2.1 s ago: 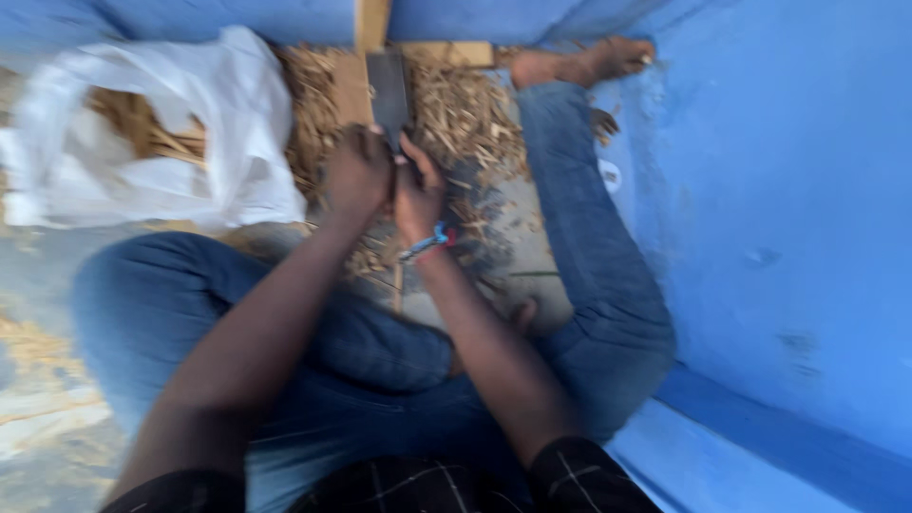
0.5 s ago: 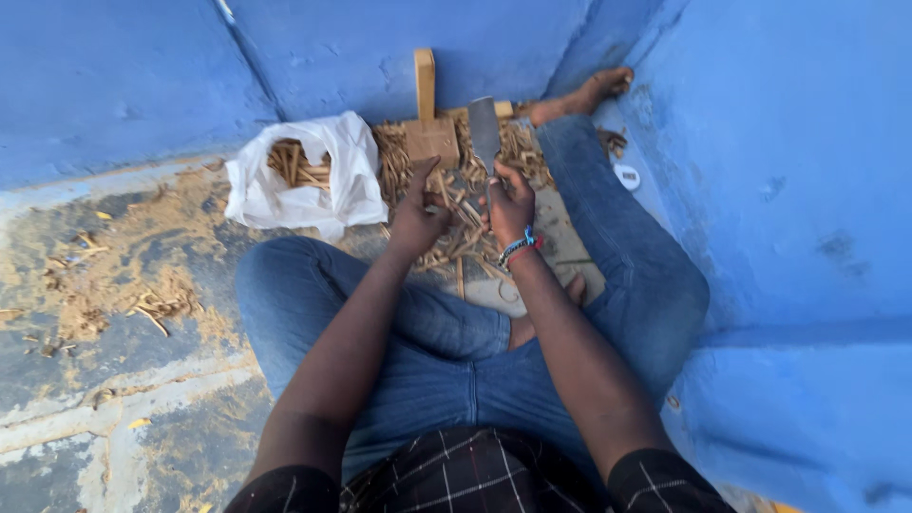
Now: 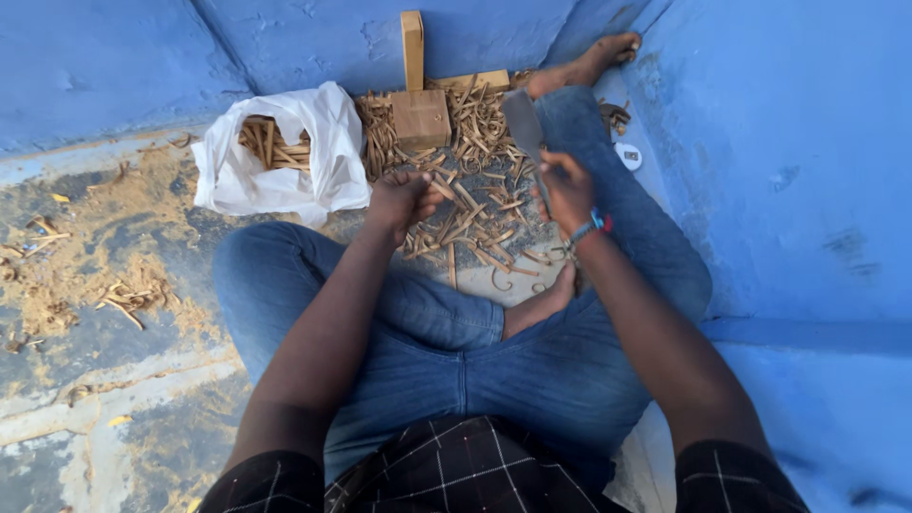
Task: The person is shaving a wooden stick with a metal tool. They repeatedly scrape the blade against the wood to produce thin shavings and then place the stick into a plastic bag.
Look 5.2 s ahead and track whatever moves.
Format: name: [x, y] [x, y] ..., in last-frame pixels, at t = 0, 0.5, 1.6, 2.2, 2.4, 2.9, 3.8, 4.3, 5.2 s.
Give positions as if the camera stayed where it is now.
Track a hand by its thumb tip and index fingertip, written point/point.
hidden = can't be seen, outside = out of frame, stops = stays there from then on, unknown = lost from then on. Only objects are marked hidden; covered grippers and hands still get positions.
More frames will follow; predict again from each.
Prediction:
wide flat metal chisel: [534, 150] [524, 166] [508, 184] [507, 187] [507, 190] [508, 182] [507, 194] [497, 197] [463, 155]
short wooden stick: [443, 188] [414, 210] hidden hidden hidden hidden hidden hidden hidden
short wooden stick: hidden hidden hidden hidden hidden [457, 204] [402, 155] hidden hidden
left hand: [425, 176]/[429, 183] [409, 187]/[417, 176] [421, 202]/[433, 190] [432, 210]/[446, 203] [432, 210]/[445, 202] [439, 181]/[446, 178] [397, 130]/[390, 112] [398, 168]/[404, 152] [412, 150]/[407, 149]
right hand: [542, 171]/[538, 161] [534, 183]/[530, 173] [511, 203]/[510, 192] [510, 201]/[510, 191] [512, 202]/[512, 193] [514, 200]/[513, 188] [515, 209]/[513, 198] [504, 207]/[502, 195] [458, 183]/[464, 164]

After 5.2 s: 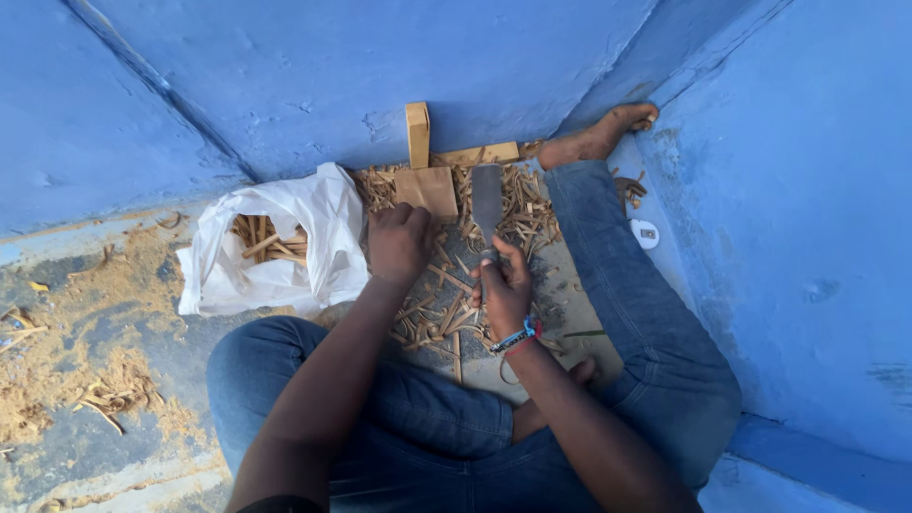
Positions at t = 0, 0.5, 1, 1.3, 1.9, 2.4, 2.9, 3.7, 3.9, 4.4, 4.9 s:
wide flat metal chisel: [487, 228] [456, 240] [459, 251] [464, 251] [450, 267] [446, 245] [442, 209] [463, 216] [460, 228] [455, 239] [451, 242]
left hand: [431, 223]/[426, 221] [422, 225]/[425, 221] [423, 226]/[426, 211] [429, 238]/[424, 202] [458, 276]/[448, 230] [447, 249]/[440, 205] [441, 229]/[442, 209] [423, 225]/[432, 206] [420, 224]/[422, 207] [419, 221]/[425, 206] [430, 231]/[417, 188]
right hand: [483, 261]/[489, 237] [460, 270]/[464, 248] [458, 276]/[466, 249] [463, 282]/[472, 252] [460, 284]/[460, 262] [453, 265]/[452, 246] [451, 241]/[448, 225] [464, 245]/[469, 222] [461, 255]/[465, 233] [460, 257]/[462, 236] [461, 260]/[463, 240]

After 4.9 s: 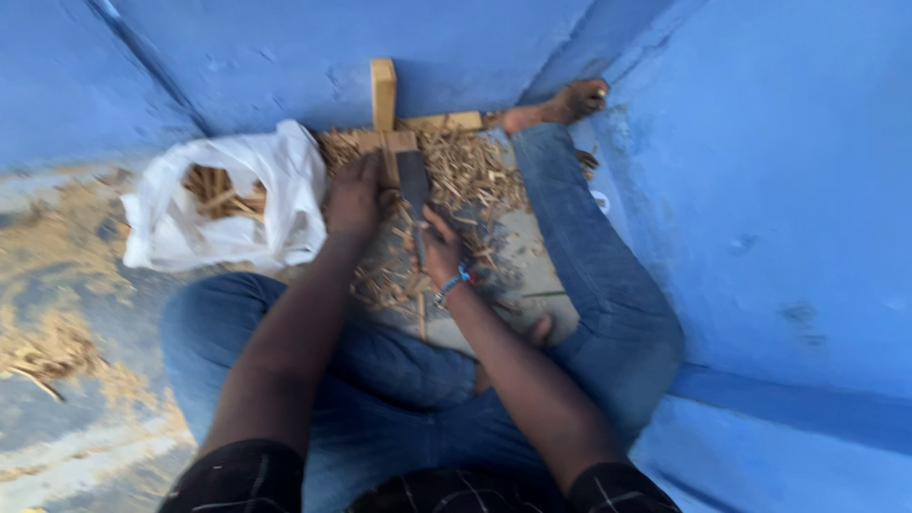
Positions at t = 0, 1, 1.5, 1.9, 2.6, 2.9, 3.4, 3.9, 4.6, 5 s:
wide flat metal chisel: [416, 207] [408, 218] [404, 199] [417, 229] [415, 223] [405, 196] [449, 165] [470, 165] [475, 156] [541, 172]
short wooden stick: [386, 154] [396, 150] [396, 150] [396, 150] [396, 150] [393, 148] [387, 146] [394, 177] hidden hidden
left hand: [396, 195]/[382, 152] [414, 217]/[403, 172] [402, 190]/[398, 151] [418, 220]/[414, 180] [418, 216]/[411, 179] [408, 186]/[401, 147] [389, 195]/[399, 160] [398, 179]/[399, 182] [236, 161]/[231, 147] [353, 246]/[349, 244]
right hand: [426, 223]/[427, 206] [417, 232]/[410, 218] [409, 211]/[406, 195] [422, 241]/[418, 223] [425, 239]/[422, 226] [412, 206]/[408, 194] [449, 193]/[456, 171] [469, 186]/[471, 167] [478, 173]/[479, 158] [546, 191]/[550, 168]

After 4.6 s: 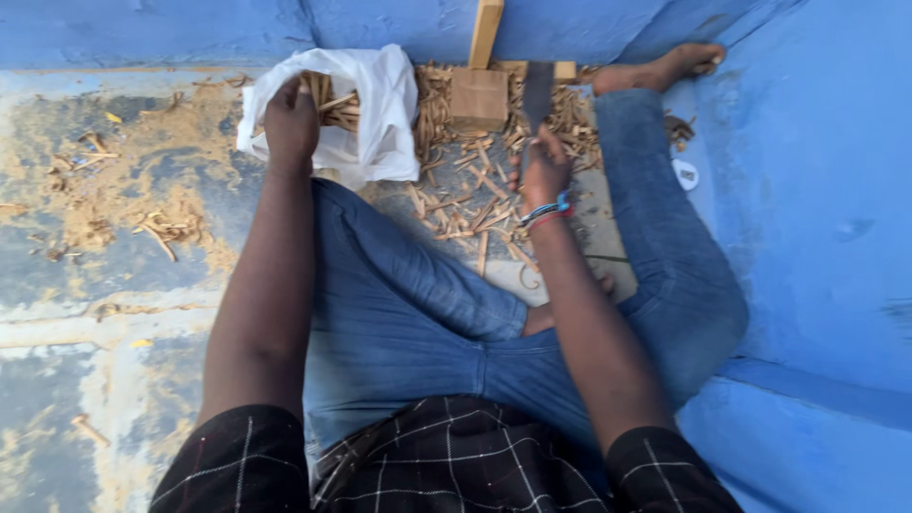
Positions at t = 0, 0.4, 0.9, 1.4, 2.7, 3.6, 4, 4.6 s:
wide flat metal chisel: [534, 121] [601, 144] [585, 204] hidden [566, 180] [571, 179] [573, 171] [555, 179]
flat wooden strip: [482, 252] [482, 252] [472, 259] [465, 264] [500, 247] [483, 265] [476, 273] [476, 273]
short wooden stick: hidden hidden hidden hidden hidden hidden [530, 248] [500, 186]
left hand: [303, 85]/[300, 72] [397, 190]/[394, 189] [464, 261]/[463, 248] [464, 257]/[453, 247] [496, 235]/[504, 230] [517, 270]/[523, 269] [529, 254]/[537, 242] [471, 131]/[474, 123]
right hand: [534, 140]/[538, 125] [602, 164]/[611, 141] [589, 194]/[588, 187] [583, 197]/[575, 204] [563, 201]/[568, 188] [569, 195]/[573, 181] [569, 192]/[573, 179] [550, 198]/[556, 181]

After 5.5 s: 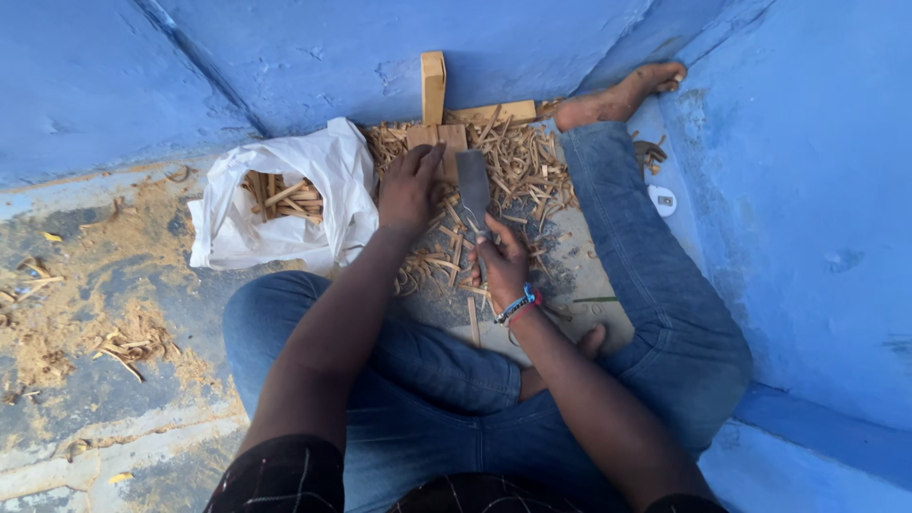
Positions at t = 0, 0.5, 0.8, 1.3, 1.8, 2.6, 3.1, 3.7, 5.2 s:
wide flat metal chisel: [477, 211] [469, 235] [460, 224] [458, 207] [460, 198] [510, 182] [472, 204] [472, 205] [453, 205]
left hand: [440, 190]/[440, 153] [465, 227]/[469, 183] [466, 229]/[462, 184] [461, 199]/[462, 161] [457, 192]/[462, 158] [425, 201]/[437, 173] [437, 190]/[446, 174] [432, 188]/[437, 175] [457, 205]/[447, 159]
right hand: [478, 240]/[482, 215] [468, 251]/[471, 228] [468, 241]/[465, 223] [463, 219]/[459, 203] [467, 215]/[465, 196] [503, 203]/[511, 185] [475, 227]/[479, 207] [475, 225]/[478, 204] [461, 217]/[456, 200]

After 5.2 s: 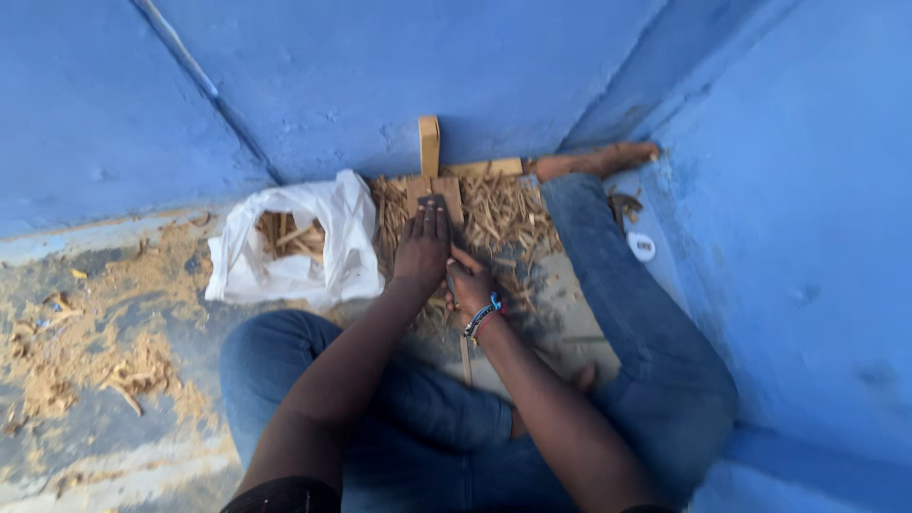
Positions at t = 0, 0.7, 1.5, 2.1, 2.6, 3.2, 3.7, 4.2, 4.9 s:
wide flat metal chisel: [442, 249] [485, 243] [459, 251] [451, 271] [445, 239] [481, 244] [464, 255] [464, 272] [447, 260]
left hand: [446, 250]/[438, 208] [429, 242]/[440, 229] [431, 233]/[431, 205] [453, 267]/[447, 232] [445, 227]/[440, 198] [427, 236]/[436, 213] [432, 235]/[439, 222] [453, 260]/[462, 229] [449, 271]/[447, 231]
right hand: [448, 260]/[445, 245] [482, 260]/[490, 245] [462, 272]/[466, 253] [456, 280]/[454, 265] [454, 247]/[449, 236] [481, 260]/[486, 242] [467, 277]/[473, 259] [464, 278]/[468, 261] [456, 271]/[453, 259]

